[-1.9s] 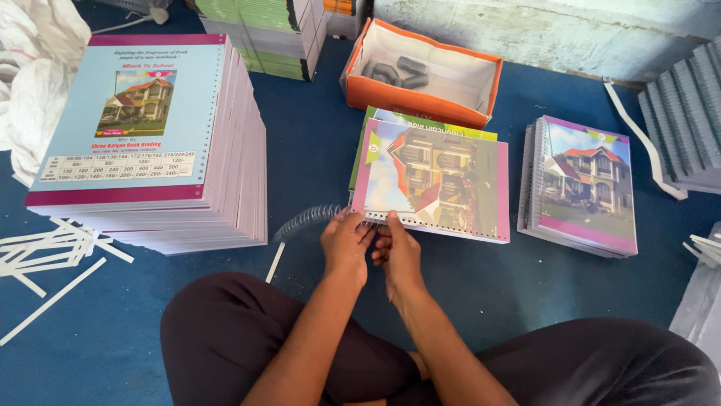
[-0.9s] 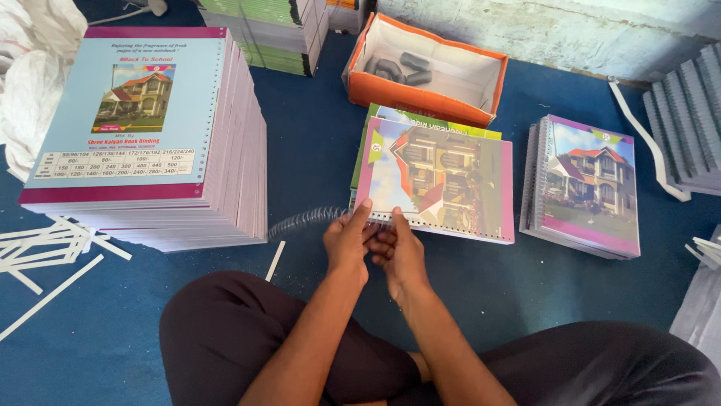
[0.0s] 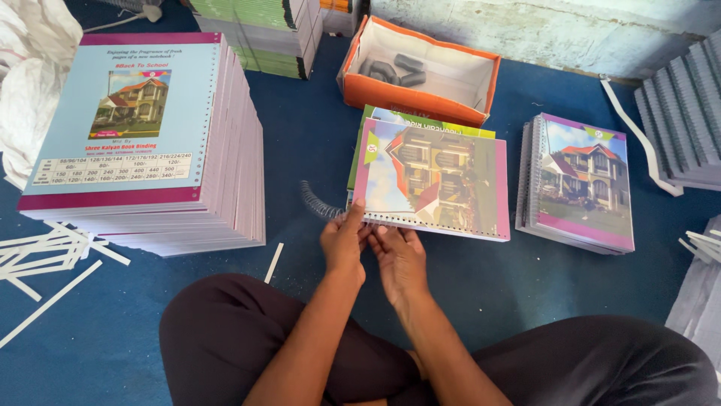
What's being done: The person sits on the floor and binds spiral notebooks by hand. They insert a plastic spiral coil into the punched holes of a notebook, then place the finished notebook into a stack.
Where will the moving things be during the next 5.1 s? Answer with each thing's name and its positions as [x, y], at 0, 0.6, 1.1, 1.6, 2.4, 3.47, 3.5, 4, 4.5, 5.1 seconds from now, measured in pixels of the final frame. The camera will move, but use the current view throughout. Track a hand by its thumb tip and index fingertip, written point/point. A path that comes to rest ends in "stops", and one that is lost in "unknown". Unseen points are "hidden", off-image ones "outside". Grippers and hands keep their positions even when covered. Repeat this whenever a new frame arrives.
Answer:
left hand: [360, 201]/[358, 210] [361, 209]/[351, 215] [365, 216]/[361, 212] [371, 216]/[367, 212] [371, 209]/[361, 215] [363, 211]/[365, 213] [363, 214]/[364, 212] [368, 213]/[354, 215] [363, 216]/[354, 217] [370, 219]/[361, 212]
right hand: [384, 225]/[390, 212] [394, 225]/[383, 230] [401, 221]/[384, 231] [407, 217]/[394, 228] [407, 222]/[395, 226] [396, 227]/[402, 216] [395, 227]/[402, 217] [393, 225]/[392, 228] [398, 220]/[393, 232] [410, 221]/[396, 228]

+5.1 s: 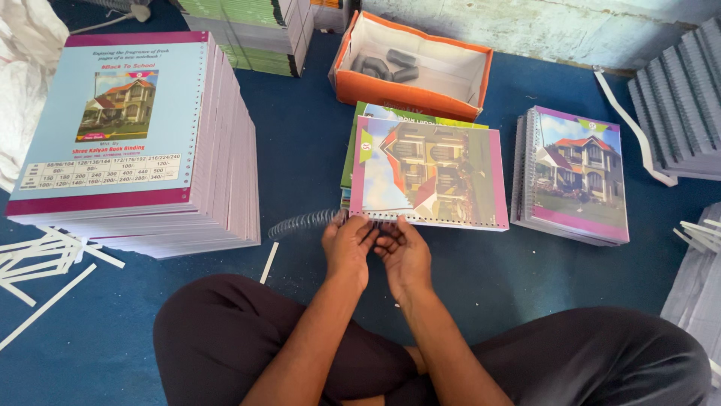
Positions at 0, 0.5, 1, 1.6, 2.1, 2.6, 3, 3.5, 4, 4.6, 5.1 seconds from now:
clear plastic spiral coil: [331, 215] [339, 213] [342, 214] [339, 213] [336, 217] [340, 214] [337, 212] [346, 213] stops
left hand: [363, 215]/[355, 208] [364, 204]/[360, 213] [368, 209]/[349, 209] [362, 209]/[341, 214] [359, 216]/[354, 208] [360, 212]/[350, 206] [360, 217]/[351, 206] [360, 207]/[354, 210] [368, 206]/[360, 213] stops
right hand: [404, 216]/[390, 224] [391, 221]/[395, 209] [388, 225]/[389, 211] [398, 215]/[389, 217] [409, 214]/[391, 227] [410, 218]/[393, 217] [410, 217]/[391, 220] [408, 217]/[397, 219] [398, 221]/[399, 209] [397, 220]/[392, 216] [417, 216]/[400, 219]

